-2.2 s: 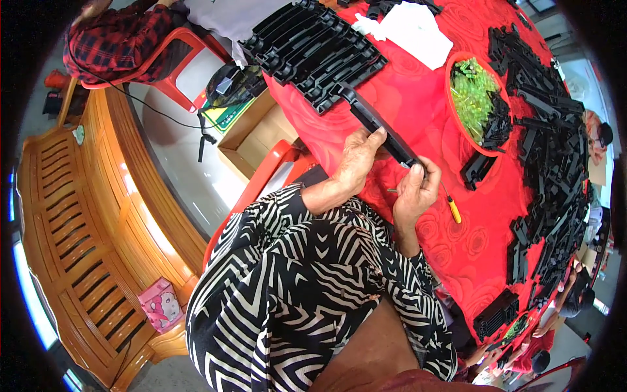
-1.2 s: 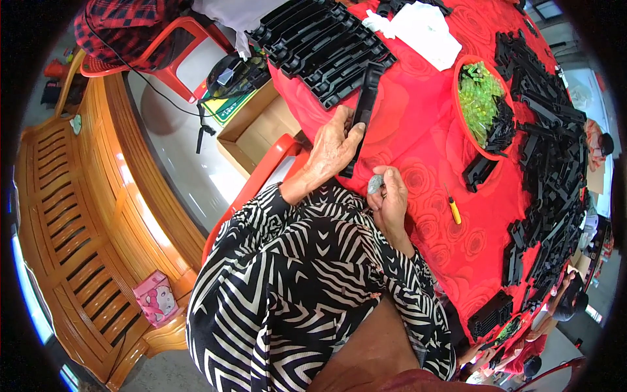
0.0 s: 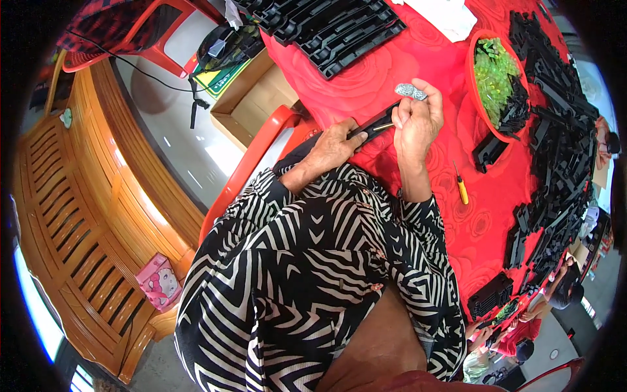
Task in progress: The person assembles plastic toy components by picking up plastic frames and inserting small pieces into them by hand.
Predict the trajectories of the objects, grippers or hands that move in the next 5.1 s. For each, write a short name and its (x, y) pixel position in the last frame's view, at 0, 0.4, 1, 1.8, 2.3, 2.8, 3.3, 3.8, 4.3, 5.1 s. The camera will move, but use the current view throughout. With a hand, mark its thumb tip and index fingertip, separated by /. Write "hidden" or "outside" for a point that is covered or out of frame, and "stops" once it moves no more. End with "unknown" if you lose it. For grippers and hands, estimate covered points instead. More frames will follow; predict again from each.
right hand: (413, 99)/(416, 80) (413, 103)/(416, 85) (420, 107)/(422, 89) (415, 106)/(417, 88) (417, 107)/(417, 89) (418, 108)/(419, 92) (414, 112)/(411, 95) (409, 108)/(403, 93) (415, 107)/(409, 92) (414, 106)/(410, 90)

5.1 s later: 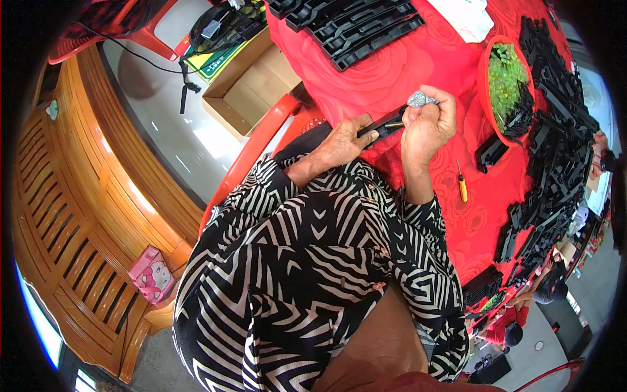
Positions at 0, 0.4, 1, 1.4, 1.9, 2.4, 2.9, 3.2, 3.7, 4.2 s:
black plastic level frame: (386, 124) (387, 126) (388, 126) (390, 121) (391, 123) (391, 123) (390, 124) (387, 124) (392, 114) (413, 95)
metal pick tool with cloth-wrapped handle: (410, 121) (411, 120) (408, 119) (412, 116) (412, 119) (412, 119) (410, 118) (407, 117) (436, 125) (407, 153)
left hand: (377, 136)/(372, 135) (378, 136)/(374, 133) (379, 138)/(376, 132) (379, 134)/(373, 130) (380, 133)/(375, 130) (380, 134)/(375, 133) (381, 136)/(375, 131) (379, 136)/(374, 131) (383, 129)/(380, 131) (414, 105)/(413, 107)
right hand: (426, 104)/(425, 89) (427, 104)/(426, 89) (420, 96)/(411, 82) (422, 96)/(416, 82) (424, 101)/(420, 87) (424, 99)/(420, 83) (422, 98)/(416, 81) (418, 96)/(409, 84) (460, 110)/(468, 93) (401, 150)/(409, 132)

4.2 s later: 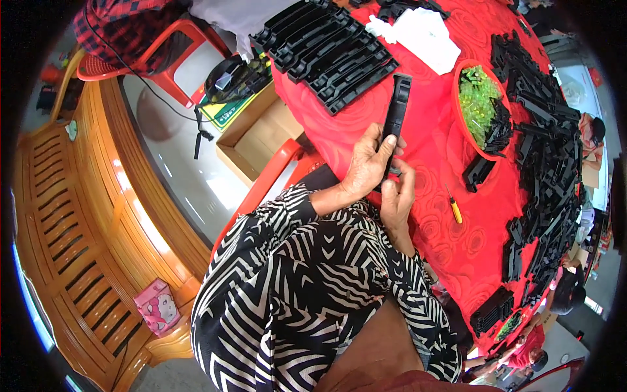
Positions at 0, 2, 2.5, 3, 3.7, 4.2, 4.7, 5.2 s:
black plastic level frame: (393, 128) (409, 161) (409, 164) (414, 169) (417, 167) (411, 158) (370, 154) (371, 159)
metal pick tool with cloth-wrapped handle: (394, 181) (437, 184) (436, 184) (436, 186) (451, 179) (461, 173) (394, 152) (392, 153)
left hand: (394, 137)/(393, 139) (384, 151)/(381, 142) (386, 154)/(379, 151) (398, 162)/(379, 154) (404, 164)/(384, 159) (397, 162)/(379, 167) (358, 161)/(344, 173) (361, 164)/(353, 172)
right hand: (388, 179)/(395, 163) (434, 172)/(428, 169) (431, 174)/(425, 168) (430, 177)/(430, 173) (433, 171)/(431, 164) (480, 155)/(473, 146) (422, 130)/(418, 118) (413, 129)/(410, 119)

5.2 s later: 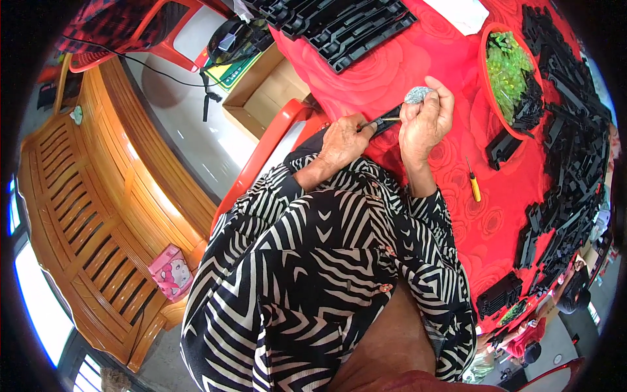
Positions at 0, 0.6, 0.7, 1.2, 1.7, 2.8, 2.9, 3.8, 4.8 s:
black plastic level frame: (385, 121) (385, 120) (385, 120) (388, 117) (386, 118) (386, 118) (386, 118) (388, 110) (409, 116)
metal pick tool with cloth-wrapped handle: (407, 117) (405, 116) (404, 116) (409, 114) (408, 115) (407, 108) (407, 108) (432, 114) (415, 149)
left hand: (373, 126)/(365, 134) (377, 124)/(363, 136) (377, 123)/(363, 136) (380, 121)/(365, 135) (378, 123)/(364, 136) (378, 124)/(366, 133) (378, 124)/(367, 133) (379, 119)/(374, 129) (396, 137)/(392, 129)
right hand: (433, 92)/(429, 80) (429, 92)/(426, 80) (428, 90)/(426, 78) (433, 89)/(430, 76) (429, 91)/(425, 81) (424, 79)/(418, 70) (424, 79)/(417, 70) (464, 97)/(462, 83) (414, 132)/(413, 120)

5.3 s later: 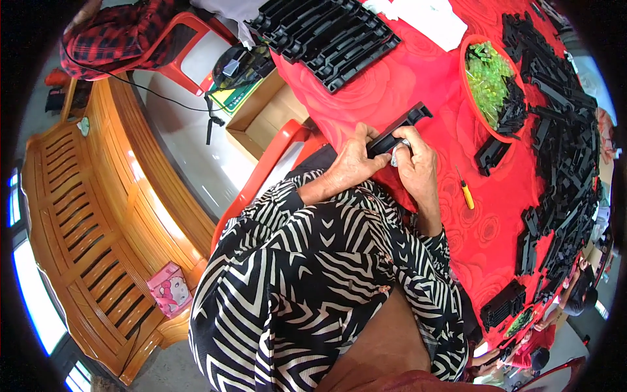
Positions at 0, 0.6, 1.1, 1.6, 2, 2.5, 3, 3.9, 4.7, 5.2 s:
black plastic level frame: (397, 131) (336, 46) (351, 49) stops
metal pick tool with cloth-wrapped handle: (401, 160) (412, 160) (411, 165) (478, 183) hidden hidden hidden (385, 152) hidden hidden
black plastic level frame: (495, 159) (495, 159) (495, 159) (495, 159) (497, 154) (497, 160) (520, 185) (397, 99) (403, 98) (401, 96)
left hand: (388, 157)/(378, 138) (338, 61)/(324, 51) (324, 44)/(310, 30) (322, 51)/(284, 29) (326, 44)/(288, 25) (358, 88)/(356, 72) (383, 141)/(385, 129) (375, 123)/(372, 116) (393, 139)/(397, 111) (391, 137)/(389, 119)
right hand: (402, 145)/(398, 134) (416, 153)/(417, 134) (409, 159)/(415, 144) (486, 177)/(500, 173) (474, 168)/(486, 168) (481, 180)/(488, 185) (499, 198)/(504, 202) (376, 150)/(391, 138) (497, 122)/(501, 119) (480, 103)/(486, 105)

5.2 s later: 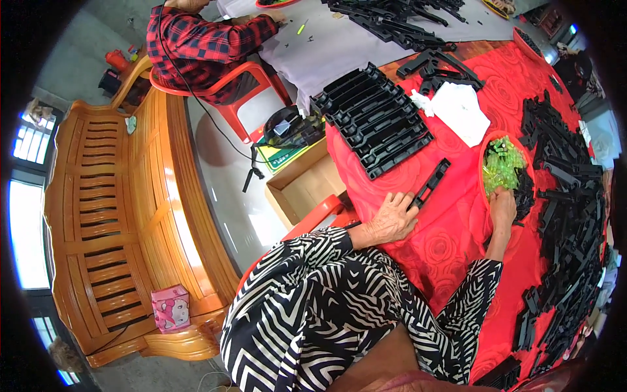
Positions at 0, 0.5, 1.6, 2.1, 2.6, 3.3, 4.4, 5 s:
metal pick tool with cloth-wrapped handle: hidden hidden (427, 250) (442, 235) hidden hidden (444, 195) (455, 195)
small green bubble vial: hidden hidden (421, 228) (436, 214) (427, 193) (419, 194) hidden (428, 195)
left hand: (414, 222)/(415, 207) (415, 223)/(413, 208) (416, 228)/(415, 224) (415, 227)/(410, 207) (401, 220)/(402, 203) (400, 226)/(395, 206) (402, 227)/(398, 208) (402, 224)/(400, 206)
right hand: (494, 194)/(499, 196) (499, 196)/(505, 198) (426, 228)/(429, 225) (444, 212)/(448, 208) (435, 189)/(437, 189) (426, 189)/(430, 188) (427, 194)/(433, 187) (436, 191)/(441, 190)

